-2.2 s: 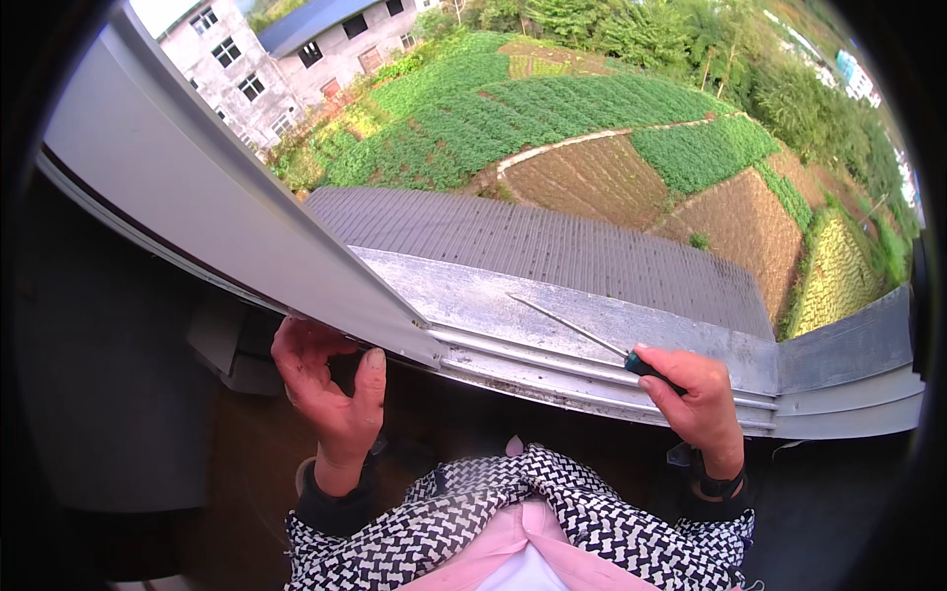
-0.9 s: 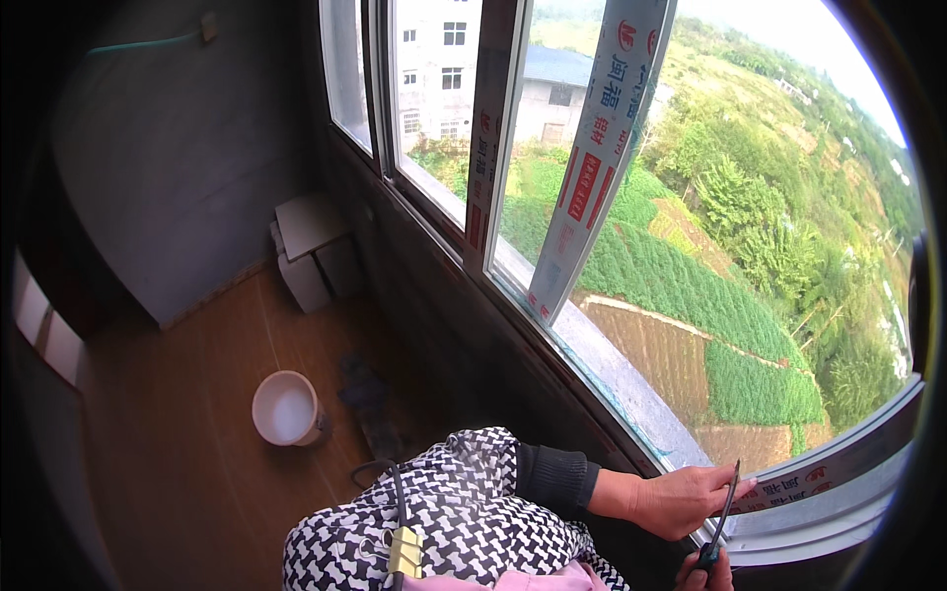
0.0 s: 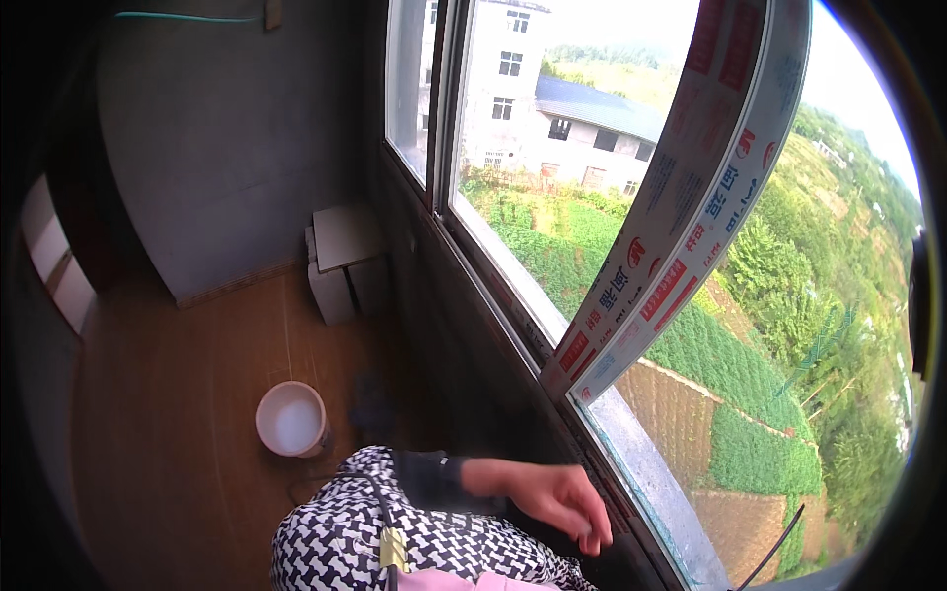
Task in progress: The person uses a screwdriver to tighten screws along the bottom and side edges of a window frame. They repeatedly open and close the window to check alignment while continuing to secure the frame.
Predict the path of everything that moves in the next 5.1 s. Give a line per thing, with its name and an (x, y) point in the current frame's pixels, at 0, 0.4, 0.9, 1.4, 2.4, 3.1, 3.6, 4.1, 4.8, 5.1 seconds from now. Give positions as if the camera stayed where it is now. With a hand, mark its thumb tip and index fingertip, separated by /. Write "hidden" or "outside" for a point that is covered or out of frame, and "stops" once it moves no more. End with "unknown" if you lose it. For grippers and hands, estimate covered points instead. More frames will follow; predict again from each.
green-handled screwdriver: (762, 564) (732, 536) (726, 517) (675, 498) (547, 484) (399, 397) (431, 456) (433, 405) (454, 365) (484, 321)
sliding window sash with printed tape: (562, 148) (562, 148) (562, 148) (562, 148) (562, 148) (562, 148) (565, 170) (594, 182) (675, 224) (742, 303)
left hand: (581, 526)/(594, 535) (562, 339)/(567, 353) (514, 312)/(525, 303) (521, 307)/(519, 304) (392, 520)/(402, 509) (340, 375)/(350, 357) (471, 182)/(486, 198) (487, 209)/(512, 228) (522, 264)/(560, 287) (542, 323)/(586, 331)
right hand: outside (708, 580)/(712, 556) (701, 567)/(716, 542) (664, 537)/(681, 511) (551, 523)/(565, 502) (394, 436)/(409, 418) (398, 488)/(424, 482) (410, 439)/(433, 429) (424, 391)/(450, 382) (435, 331)/(469, 335)

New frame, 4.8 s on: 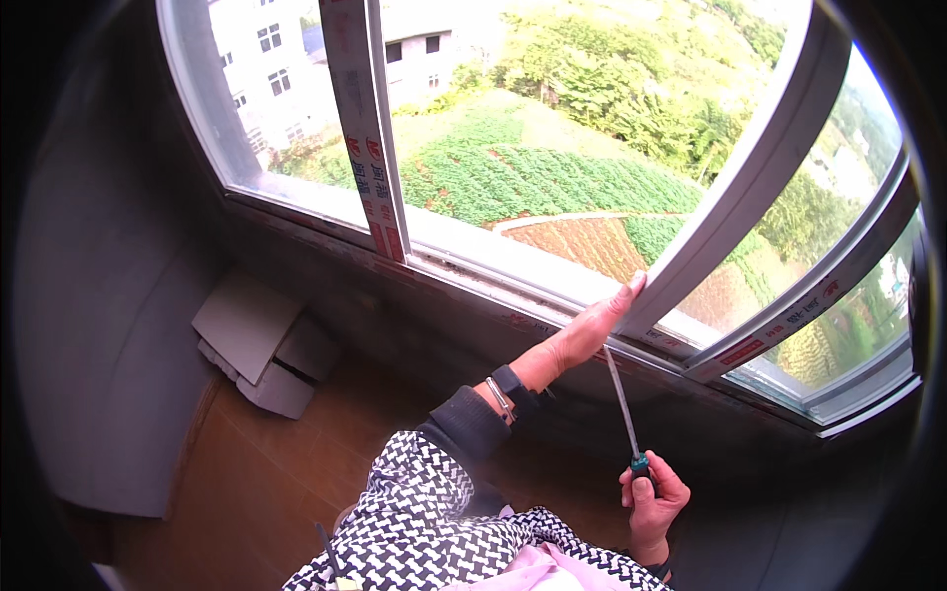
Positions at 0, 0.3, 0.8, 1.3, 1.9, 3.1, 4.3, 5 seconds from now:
green-handled screwdriver: (630, 433) (656, 384) (688, 416) (722, 432) (730, 437) (683, 331) (725, 311) (714, 284)
sliding window sash with printed tape: (806, 222) (841, 268) (908, 295) (900, 308) (860, 326) stops
left hand: (628, 285)/(642, 274) (682, 336)/(692, 308) (738, 390)/(743, 342) (750, 381)/(755, 337) (692, 304)/(697, 288) (494, 293)/(496, 279) (498, 299)/(496, 289) (499, 298)/(495, 287)
right hand: (636, 479)/(645, 451) (640, 439)/(654, 408) (648, 470)/(678, 443) (692, 483)/(718, 459) (716, 479)/(736, 458) (689, 343)/(701, 329) (725, 303)/(732, 309) (702, 280)/(708, 288)

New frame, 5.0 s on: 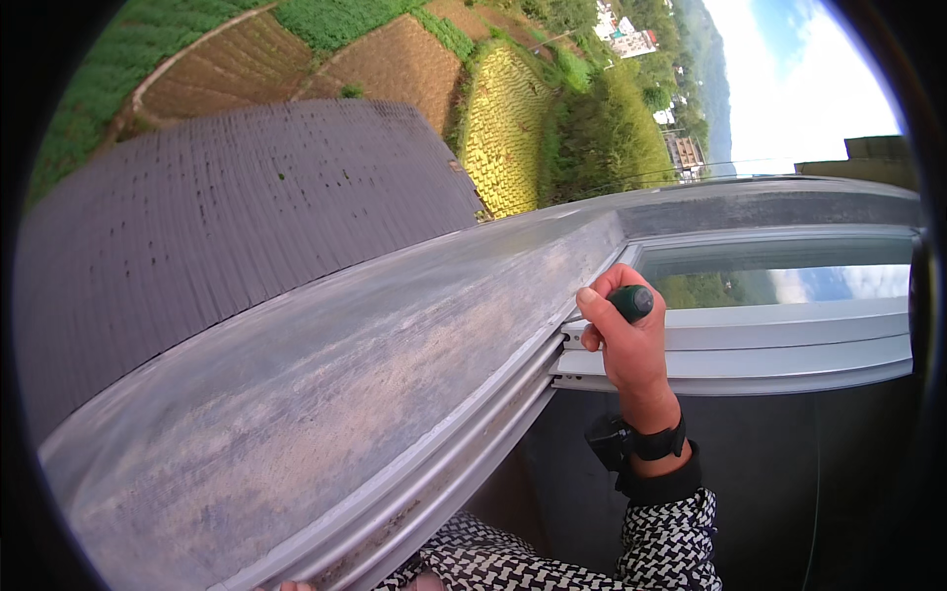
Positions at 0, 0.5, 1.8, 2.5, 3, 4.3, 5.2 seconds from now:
green-handled screwdriver: (618, 306) (651, 338) (623, 357) (645, 398) (575, 418) (652, 448) (642, 484)
left hand: outside/(298, 583) outside/(299, 579) outside/(303, 579) outside/(305, 581) outside/(303, 581) (325, 587)/(284, 569) (291, 558)/(273, 542)
right hand: (586, 283)/(599, 298) (618, 324)/(633, 343) (595, 370)/(618, 377) (688, 416)/(696, 407) (546, 417)/(569, 421) (622, 494)/(649, 488) (611, 511)/(628, 507)

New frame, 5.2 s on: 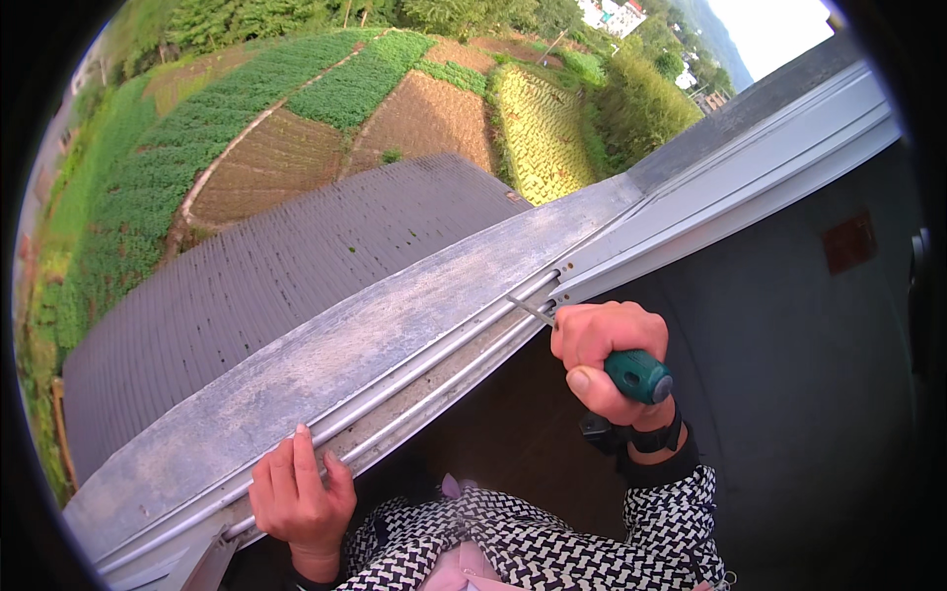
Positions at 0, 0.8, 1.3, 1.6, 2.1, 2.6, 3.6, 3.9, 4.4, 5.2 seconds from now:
green-handled screwdriver: (595, 349) (479, 301) (536, 269) (527, 335) (575, 308) (594, 379) (580, 425) (581, 445) (556, 434) (453, 407)
right hand: (567, 382)/(591, 379) (447, 330)/(498, 328) (506, 282)/(539, 291) (493, 339)/(518, 347) (534, 318)/(556, 326) (564, 396)/(587, 395) (551, 444)/(576, 448) (589, 465)/(604, 458) (575, 460)/(589, 450) (532, 368)/(531, 381)

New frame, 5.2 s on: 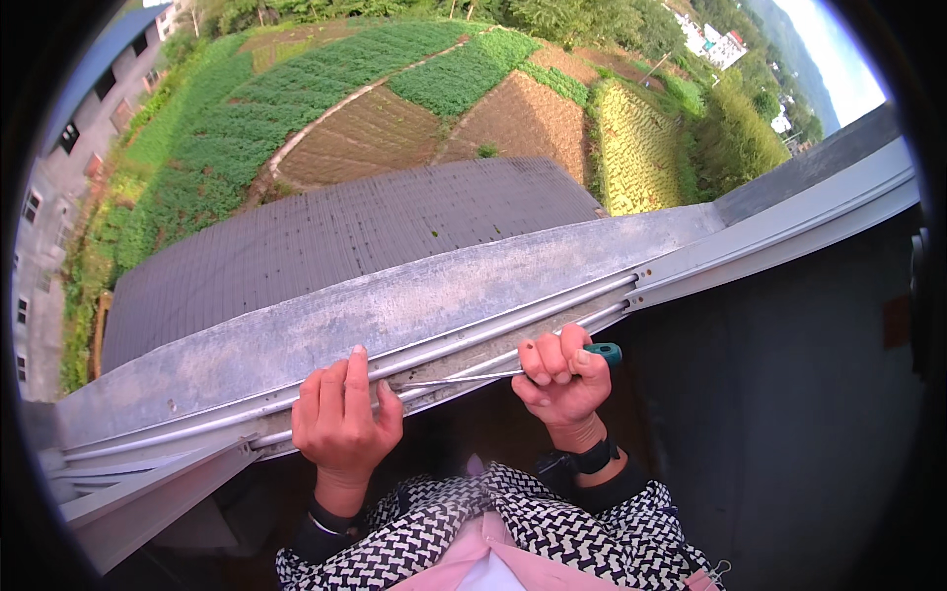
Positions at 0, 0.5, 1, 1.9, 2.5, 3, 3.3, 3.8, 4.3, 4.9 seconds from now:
green-handled screwdriver: (518, 372) (547, 367) (531, 336) (511, 330) (560, 331) (485, 353) (617, 354) (553, 379) (477, 423) (380, 420)
left hand: (375, 386)/(359, 350) (370, 384)/(356, 348) (369, 388)/(354, 350) (375, 408)/(348, 368) (366, 413)/(340, 370) (381, 445)/(343, 396) (398, 498)/(354, 424) (390, 520)/(345, 457) (338, 560)/(288, 518) (302, 550)/(270, 519)
right hand: (600, 350)/(596, 364) (615, 351)/(610, 365) (592, 313)/(593, 331) (596, 290)/(596, 306) (634, 295)/(631, 314) (574, 305)/(574, 322) (680, 323)/(680, 337) (621, 378)/(621, 385) (527, 447)/(536, 442) (442, 432)/(456, 427)

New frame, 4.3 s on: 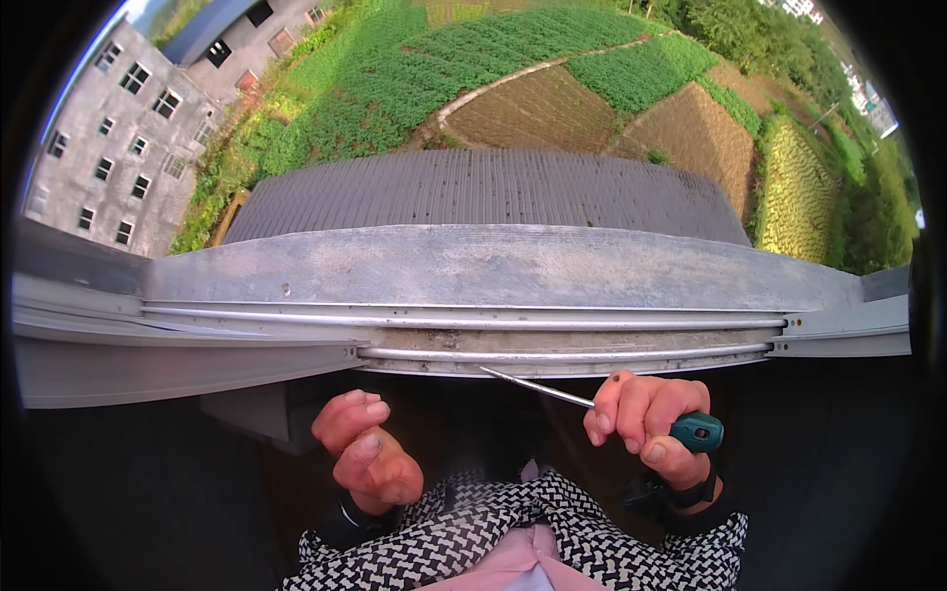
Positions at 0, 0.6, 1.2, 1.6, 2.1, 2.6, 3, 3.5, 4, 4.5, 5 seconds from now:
green-handled screwdriver: (610, 409) (515, 370) (623, 394) (599, 385) (674, 355) (587, 334) (555, 379) (500, 398) (536, 417) (699, 437) (730, 486)
sliding window sash with printed tape: (133, 366) (133, 366) (133, 366) (133, 366) (133, 366) (133, 366) (133, 366) (133, 366) (133, 366) (91, 306) (160, 189)
left hand: (393, 496)/(365, 435) (359, 472)/(341, 430) (369, 475)/(347, 432) (356, 473)/(332, 435) (352, 463)/(330, 427) (340, 463)/(319, 437) (337, 468)/(315, 443) (309, 466)/(275, 438) (259, 424)/(177, 395) (273, 346)/(165, 373) (647, 332)/(698, 333)
right hand: (650, 452)/(656, 451) (577, 405)/(589, 405) (666, 424)/(666, 423) (631, 409)/(641, 416) (717, 381)/(717, 386) (622, 331)/(625, 344) (576, 402)/(587, 401) (525, 427)/(550, 425) (563, 437)/(584, 439) (745, 468)/(736, 470) (764, 507)/(757, 506)

